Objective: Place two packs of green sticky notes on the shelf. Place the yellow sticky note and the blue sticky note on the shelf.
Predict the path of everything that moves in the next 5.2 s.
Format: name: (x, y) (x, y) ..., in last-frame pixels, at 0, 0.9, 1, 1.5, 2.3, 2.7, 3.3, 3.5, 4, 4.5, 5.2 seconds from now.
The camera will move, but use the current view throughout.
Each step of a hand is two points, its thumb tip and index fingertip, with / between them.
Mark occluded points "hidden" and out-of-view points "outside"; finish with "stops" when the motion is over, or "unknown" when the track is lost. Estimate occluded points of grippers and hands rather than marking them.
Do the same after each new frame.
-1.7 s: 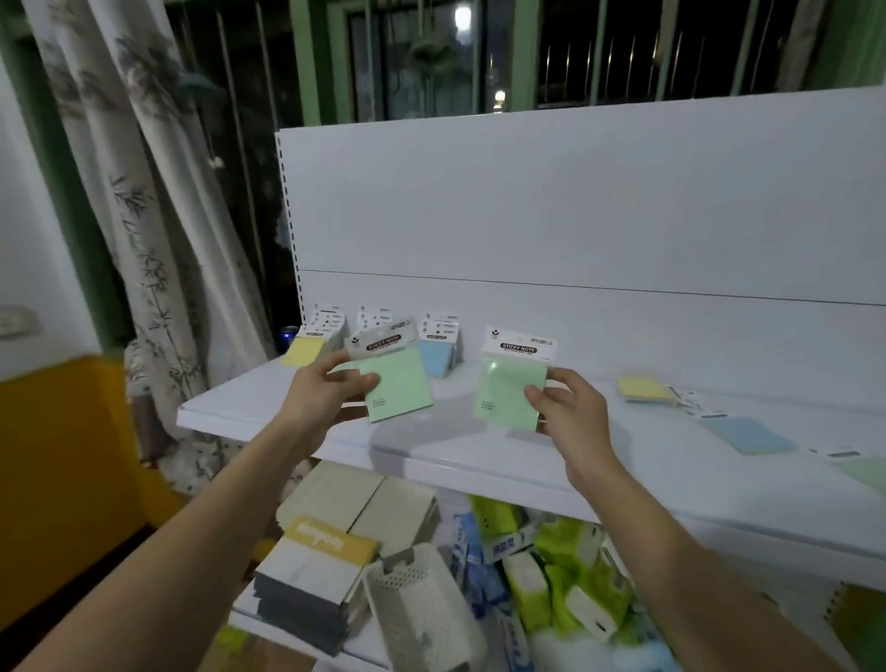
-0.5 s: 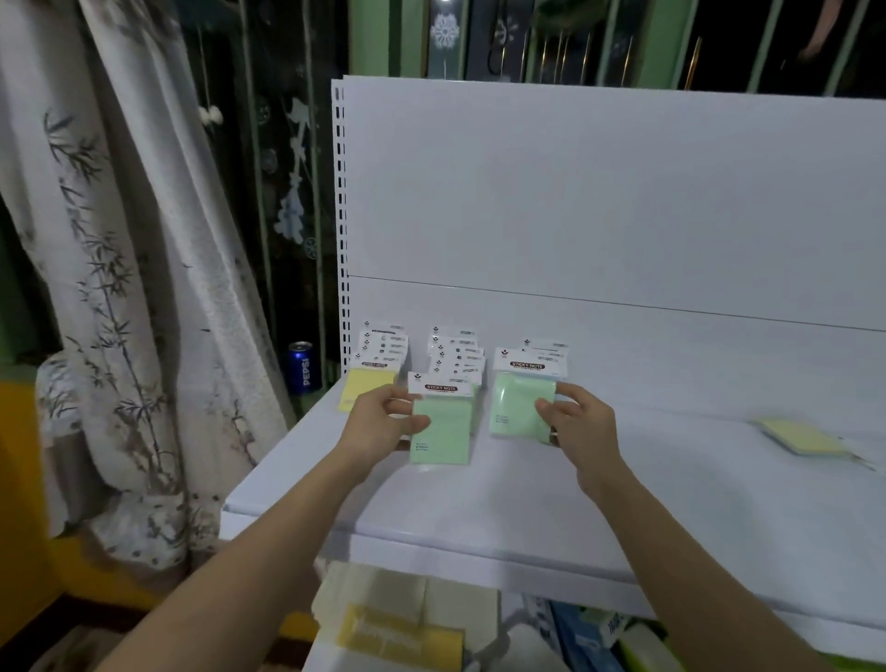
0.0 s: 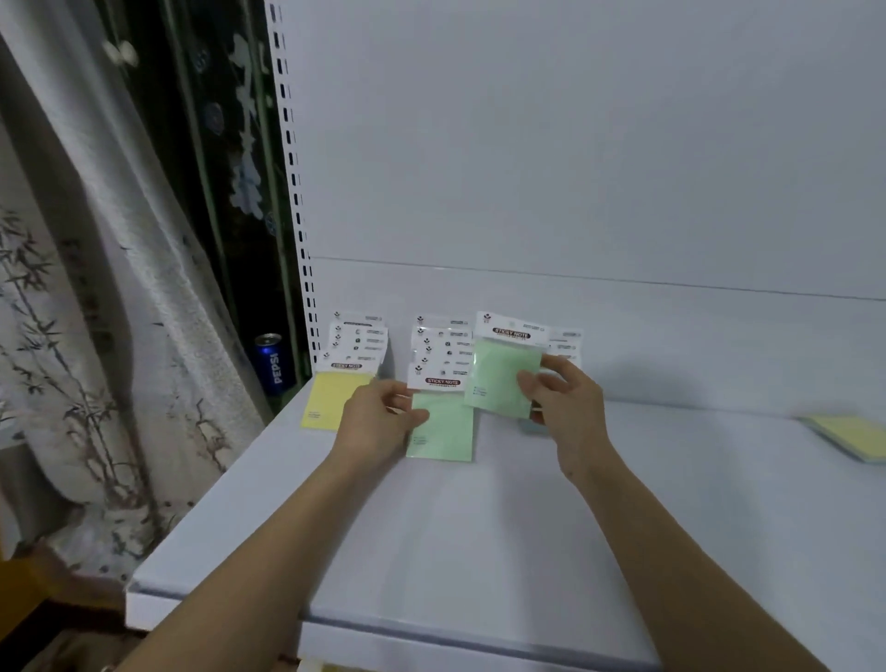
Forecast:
green sticky note pack: (442, 418) (423, 429) (423, 429) hidden hidden hidden hidden hidden hidden hidden hidden
green sticky note pack: (504, 367) (473, 408) (462, 422) (442, 435) stops
yellow sticky note pack: (851, 434) (851, 434) (851, 434) (851, 434) (851, 434) (851, 434) (851, 434) (851, 434) (851, 434) (844, 440) outside
left hand: (426, 419)/(418, 402) (403, 405)/(405, 388) (399, 407)/(407, 391) (389, 399)/(396, 383) (496, 468)/(478, 460) (713, 541)/(672, 544) outside outside outside/(869, 412) (868, 443)/(808, 408) outside
right hand: (520, 379)/(525, 360) (499, 413)/(495, 399) (489, 424)/(482, 408) (463, 438)/(489, 422) (546, 486)/(567, 507) (801, 581)/(815, 606) outside outside outside outside outside

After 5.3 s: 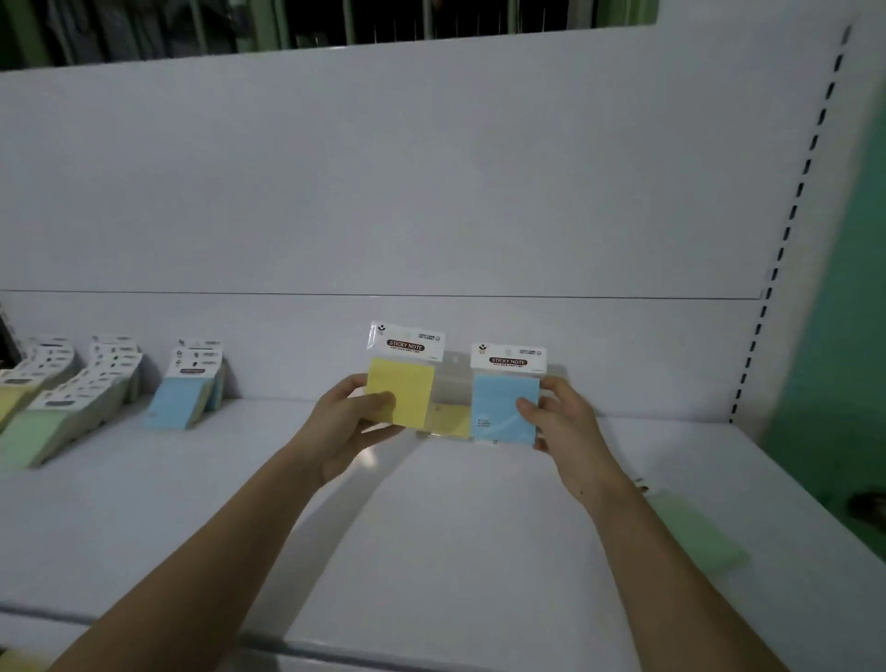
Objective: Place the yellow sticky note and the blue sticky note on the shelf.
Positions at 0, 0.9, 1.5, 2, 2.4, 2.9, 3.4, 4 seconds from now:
yellow sticky note pack: (401, 381) (13, 488) outside outside (57, 390) (15, 379) outside outside
blue sticky note pack: (505, 398) (198, 447) (59, 436) (151, 400) (170, 402) stops
left hand: (389, 403)/(390, 389) outside outside outside (22, 410)/(27, 380) outside outside outside
right hand: (519, 405)/(522, 389) (213, 452)/(213, 428) (61, 439)/(71, 421) (151, 405)/(161, 392) (172, 408)/(185, 394) (125, 374)/(130, 384) (75, 437)/(81, 445) (88, 450)/(88, 451)

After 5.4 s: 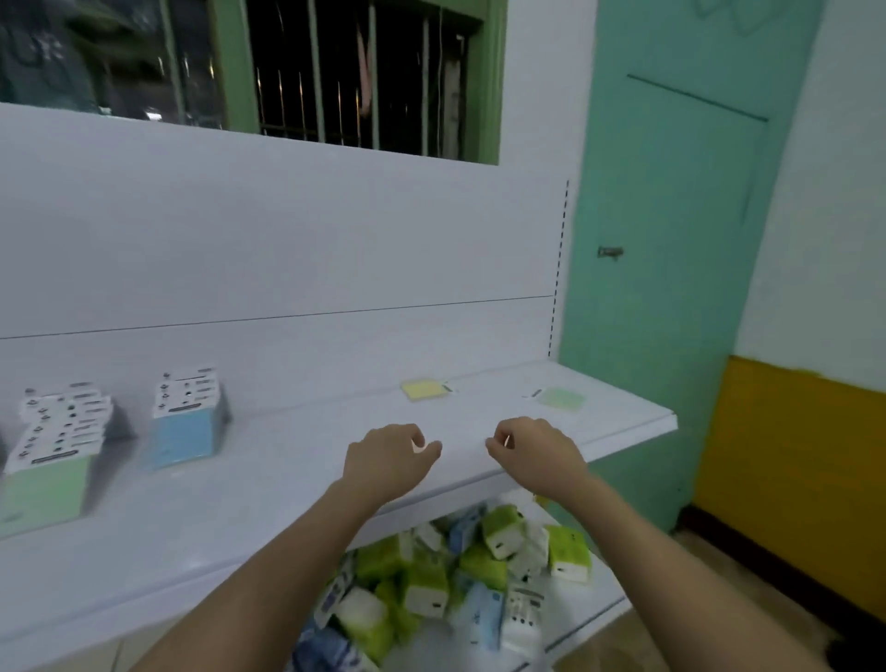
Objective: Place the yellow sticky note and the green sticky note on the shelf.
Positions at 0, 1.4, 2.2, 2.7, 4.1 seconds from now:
yellow sticky note pack: (426, 389) (434, 402) (420, 377) (373, 396) outside
green sticky note pack: (558, 398) (502, 384) (507, 359) (479, 366) (69, 469)
left hand: (439, 440)/(423, 446) (436, 392)/(421, 391) (442, 375)/(430, 370) (420, 411)/(398, 402) outside
right hand: (491, 436)/(503, 455) (505, 381)/(508, 376) (508, 370)/(504, 362) (473, 376)/(470, 367) (105, 472)/(94, 461)

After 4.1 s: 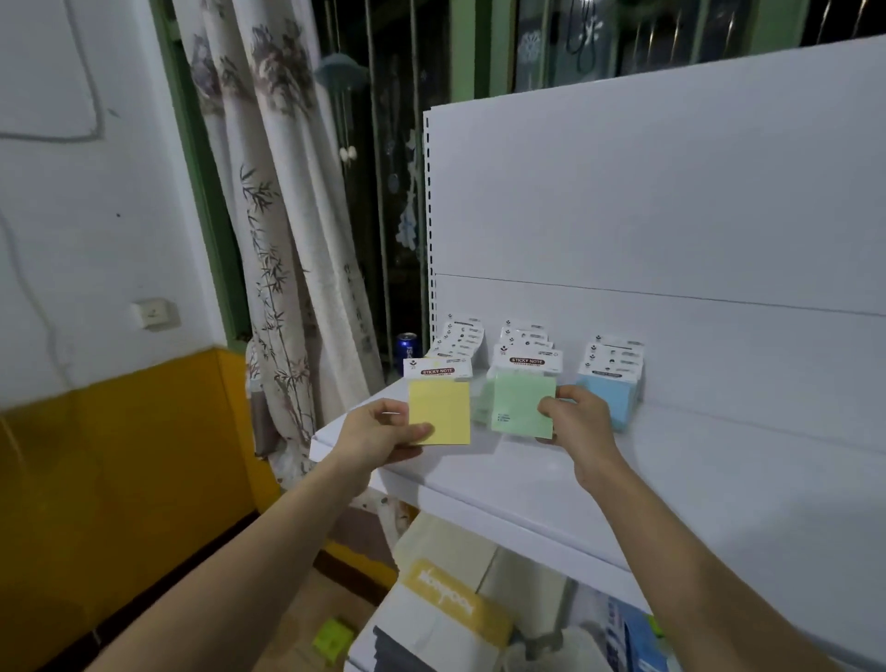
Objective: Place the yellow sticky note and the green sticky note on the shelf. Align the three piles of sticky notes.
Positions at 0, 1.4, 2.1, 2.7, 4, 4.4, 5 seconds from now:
yellow sticky note pack: (439, 403) (429, 374) (429, 373) (428, 371) (449, 345) stops
green sticky note pack: (525, 396) (496, 406) stops
left hand: (430, 430)/(412, 416) (420, 383)/(416, 366) (421, 376)/(412, 353) (416, 393)/(426, 344) (436, 364)/(451, 331) (442, 353)/(446, 329) (438, 344)/(452, 330)
right hand: (543, 409)/(539, 396) (511, 416)/(523, 401) (458, 360)/(467, 347) (435, 398)/(450, 352) (452, 369)/(467, 345) (456, 367)/(460, 343) (449, 368)/(460, 344)

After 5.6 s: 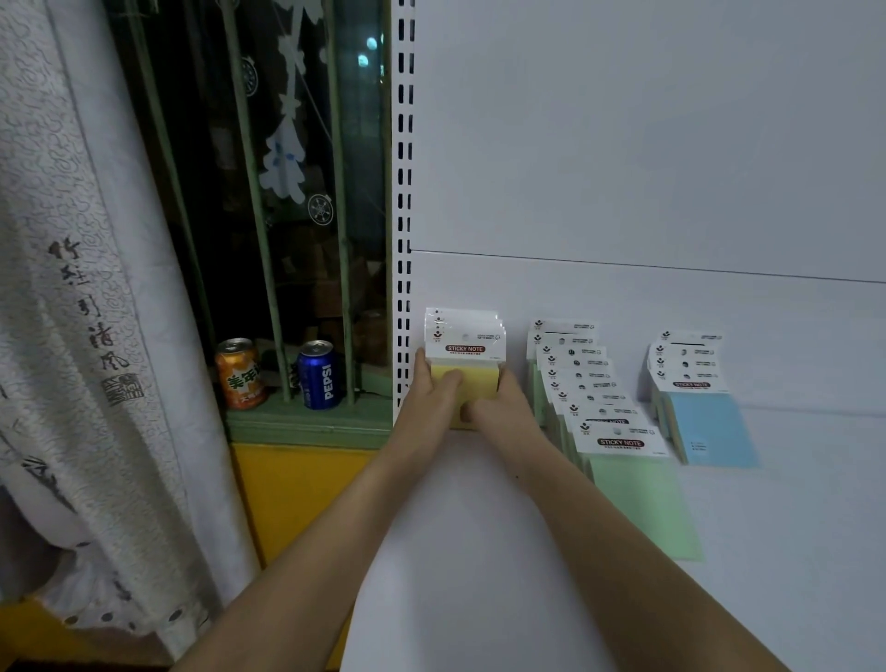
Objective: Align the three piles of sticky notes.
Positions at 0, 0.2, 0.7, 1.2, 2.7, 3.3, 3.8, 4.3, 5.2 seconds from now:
green sticky note pack: (642, 496) (642, 496) (642, 496) (644, 494) (596, 402) (593, 401) (600, 405) (596, 405) (606, 408)
pile of green sticky note packs: (598, 421) (598, 421) (598, 421) (610, 431) (583, 377) (586, 381) (592, 383) (588, 384) (604, 385)
left hand: (456, 376)/(442, 340) (455, 376)/(448, 344) (466, 318)/(434, 272) (633, 526)/(589, 411) (595, 375)/(543, 351) (615, 420)/(572, 369) (591, 429)/(579, 374) (596, 428)/(566, 375) (655, 353)/(638, 314)
right hand: (466, 412)/(470, 370) (460, 409)/(465, 368) (507, 366)/(522, 310) (654, 510)/(643, 433) (607, 447)/(570, 375) (599, 446)/(571, 383) (613, 443)/(583, 389) (613, 442)/(593, 382) (714, 361)/(692, 358)

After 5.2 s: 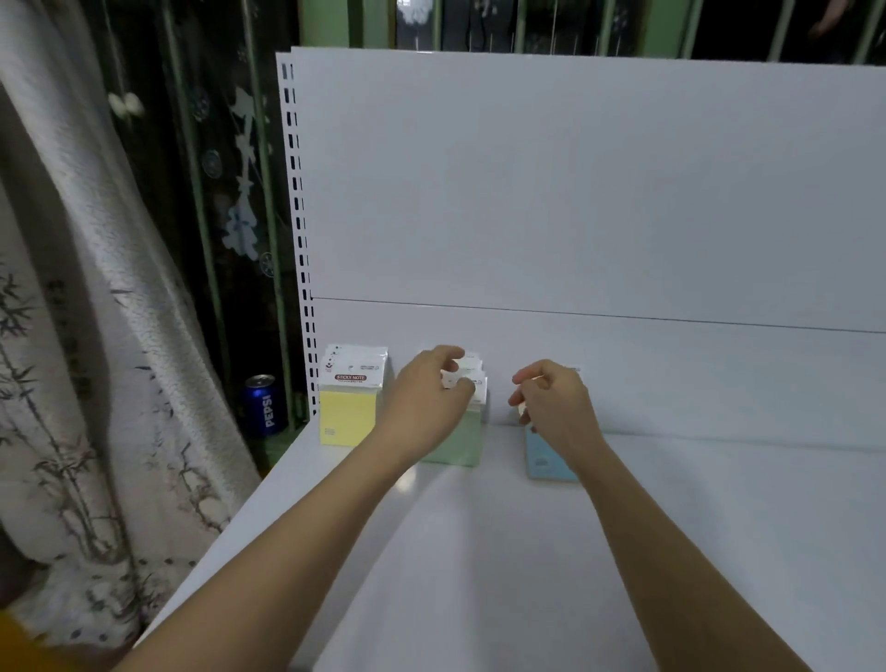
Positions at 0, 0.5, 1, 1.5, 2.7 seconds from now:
blue sticky note pack: (548, 454) (548, 454) (548, 454) (562, 415) (554, 406)
pile of blue sticky note packs: (545, 436) (545, 436) (545, 436) (559, 401) (554, 396)
left hand: (462, 377)/(461, 347) (436, 425)/(423, 384) (552, 456)/(538, 417) (540, 442)/(534, 406) (553, 445)/(543, 406)
right hand: (532, 386)/(516, 383) (473, 440)/(491, 411) (573, 437)/(595, 417) (569, 433)/(569, 397) (559, 441)/(554, 402)

